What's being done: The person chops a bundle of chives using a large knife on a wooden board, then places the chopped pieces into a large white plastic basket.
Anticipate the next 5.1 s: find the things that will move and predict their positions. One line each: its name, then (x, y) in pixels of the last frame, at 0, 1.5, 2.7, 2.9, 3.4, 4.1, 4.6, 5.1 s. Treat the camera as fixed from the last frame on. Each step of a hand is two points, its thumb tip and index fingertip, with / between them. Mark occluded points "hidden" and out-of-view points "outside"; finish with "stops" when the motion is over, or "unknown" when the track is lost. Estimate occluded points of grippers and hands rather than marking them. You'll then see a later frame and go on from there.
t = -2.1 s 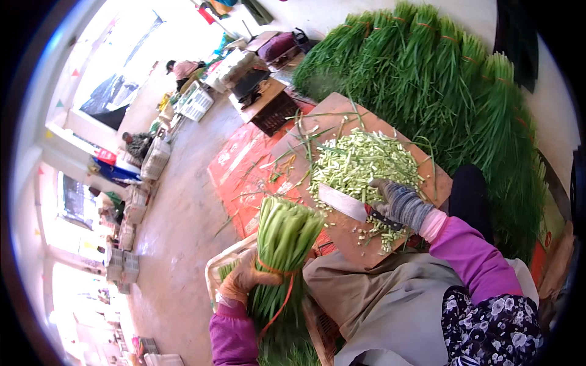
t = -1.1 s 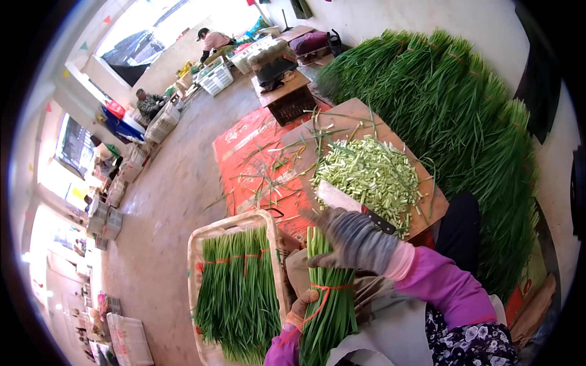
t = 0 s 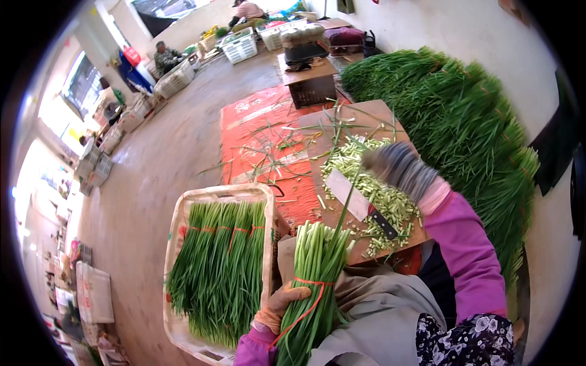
chive bundle tied with orange band: (311, 295) (196, 259) (285, 247) (284, 250) (257, 242) (196, 252) (124, 227) (231, 289)
left hand: (308, 291)/(321, 281) (192, 278)/(126, 257) (285, 270)/(291, 265) (282, 270)/(289, 265) (245, 274)/(265, 263) (218, 285)/(210, 262) (121, 230)/(125, 218) (234, 315)/(230, 299)
right hand: (370, 163)/(370, 161) (210, 271)/(193, 229) (337, 252)/(327, 239) (342, 267)/(335, 258) (271, 265)/(260, 250) (210, 271)/(208, 247) (279, 270)/(273, 244) (300, 271)/(284, 259)

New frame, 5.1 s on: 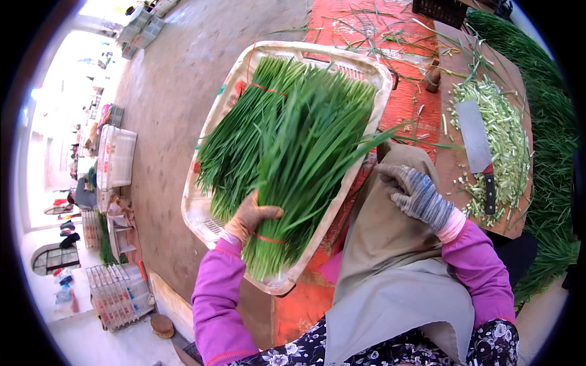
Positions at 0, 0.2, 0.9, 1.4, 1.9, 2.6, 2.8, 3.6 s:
chive bundle tied with orange band: (293, 183) (297, 200) (266, 189) (275, 196) (306, 199) (310, 205) (315, 200) (305, 188)
left hand: (281, 215)/(280, 191) (288, 233)/(289, 209) (254, 214)/(260, 194) (266, 219)/(271, 195) (297, 233)/(290, 204) (300, 262)/(277, 222) (308, 258)/(282, 222) (296, 233)/(291, 221)
right hand: (392, 194)/(379, 169) (391, 191)/(379, 169) (313, 243)/(309, 243) (327, 293)/(341, 279) (317, 248)/(308, 233) (333, 198)/(293, 185) (331, 194)/(298, 185) (309, 183)/(286, 173)

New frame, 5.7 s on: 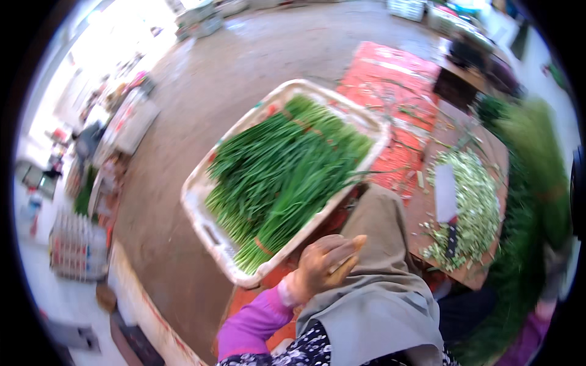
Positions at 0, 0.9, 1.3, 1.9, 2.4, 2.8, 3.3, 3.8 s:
chive bundle tied with orange band: (547, 206) (364, 203) (368, 195) (363, 203) (368, 202) (373, 207) (370, 204) (345, 204)
left hand: (354, 262)/(360, 245) (348, 224)/(345, 196) (343, 205)/(342, 199) (329, 196)/(332, 192) (331, 202)/(335, 194) (344, 214)/(334, 194) (331, 251)/(331, 203) (326, 225)/(327, 221)
right hand: (535, 232)/(559, 196) (368, 281)/(362, 266) (364, 251)/(355, 231) (370, 251)/(368, 232) (356, 237)/(366, 195) (374, 249)/(378, 217) (446, 246)/(468, 223) (430, 255)/(442, 235)

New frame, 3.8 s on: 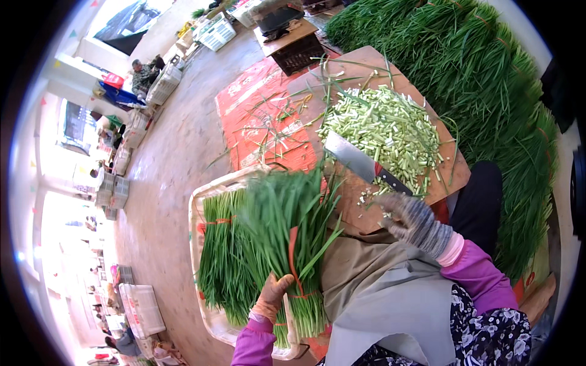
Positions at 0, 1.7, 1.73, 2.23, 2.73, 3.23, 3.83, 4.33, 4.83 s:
large cleaver with black and red handle: (368, 168) (368, 167) (366, 167) (400, 135) (399, 140) (401, 155) (396, 161) stops
chive bundle tied with orange band: (293, 247) (206, 241) (211, 234) (280, 207) (283, 200) (295, 206) (293, 209) (293, 216) (290, 216)
left hand: (291, 278)/(295, 269) (197, 255)/(204, 236) (197, 252)/(205, 234) (273, 215)/(284, 204) (354, 203)/(318, 147) (352, 197)/(350, 154) (327, 216)/(312, 161) (331, 207)/(317, 168) (334, 208)/(316, 169)
right hand: (386, 223)/(379, 198) (395, 199)/(399, 174) (393, 198)/(398, 174) (418, 177)/(421, 162) (412, 181)/(409, 167) (410, 188)/(411, 179) (411, 189)/(408, 182) (399, 189)/(405, 172) (363, 196)/(367, 187)

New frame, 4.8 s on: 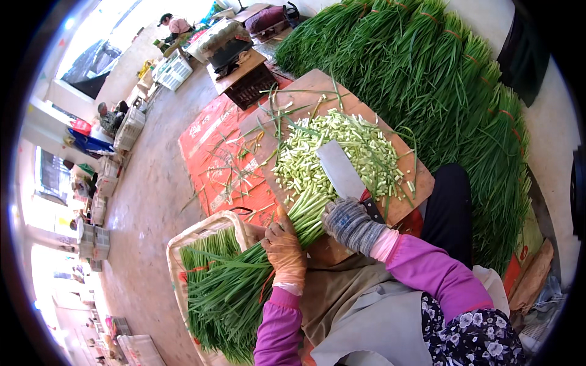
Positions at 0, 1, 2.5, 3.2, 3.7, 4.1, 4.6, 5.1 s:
large cleaver with black and red handle: (352, 185) (347, 188) (337, 211) (343, 209) (343, 214) (342, 216) (339, 214) (316, 187)
chive bundle tied with orange band: (261, 258) (259, 255) (254, 256) (260, 249) (261, 245) (263, 246) (265, 247) (251, 245)
left hand: (302, 243)/(276, 210) (303, 256)/(274, 206) (284, 225)/(244, 179) (307, 214)/(299, 191) (311, 216)/(303, 201) (308, 213)/(303, 203) (310, 217)/(308, 206) (308, 240)/(295, 192)
right hand: (326, 228)/(330, 218) (351, 201)/(360, 186) (359, 242)/(358, 225) (363, 242)/(360, 219) (362, 245)/(362, 231) (360, 245)/(365, 238) (350, 240)/(356, 231) (330, 213)/(332, 210)

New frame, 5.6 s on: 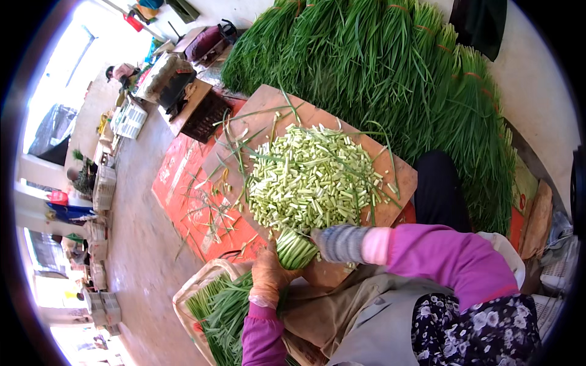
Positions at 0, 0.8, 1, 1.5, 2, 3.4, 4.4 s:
large cleaver with black and red handle: (304, 235) (299, 216) (296, 219) (290, 279) (296, 239) (298, 259) (298, 259)
chive bundle tied with orange band: (256, 291) (264, 339) (298, 351) (316, 348) (321, 341) (326, 336) (328, 334)
left hand: (302, 272)/(274, 237) (272, 332)/(252, 295) (286, 363)/(292, 332) (292, 360)/(315, 314) (301, 353)/(329, 313) (304, 345)/(334, 303) (305, 344)/(335, 304)
right hand: (320, 246)/(322, 239) (315, 230)/(314, 219) (318, 234)/(315, 220) (338, 267)/(315, 262) (306, 260)/(295, 242) (279, 240)/(281, 228) (303, 300)/(296, 291)

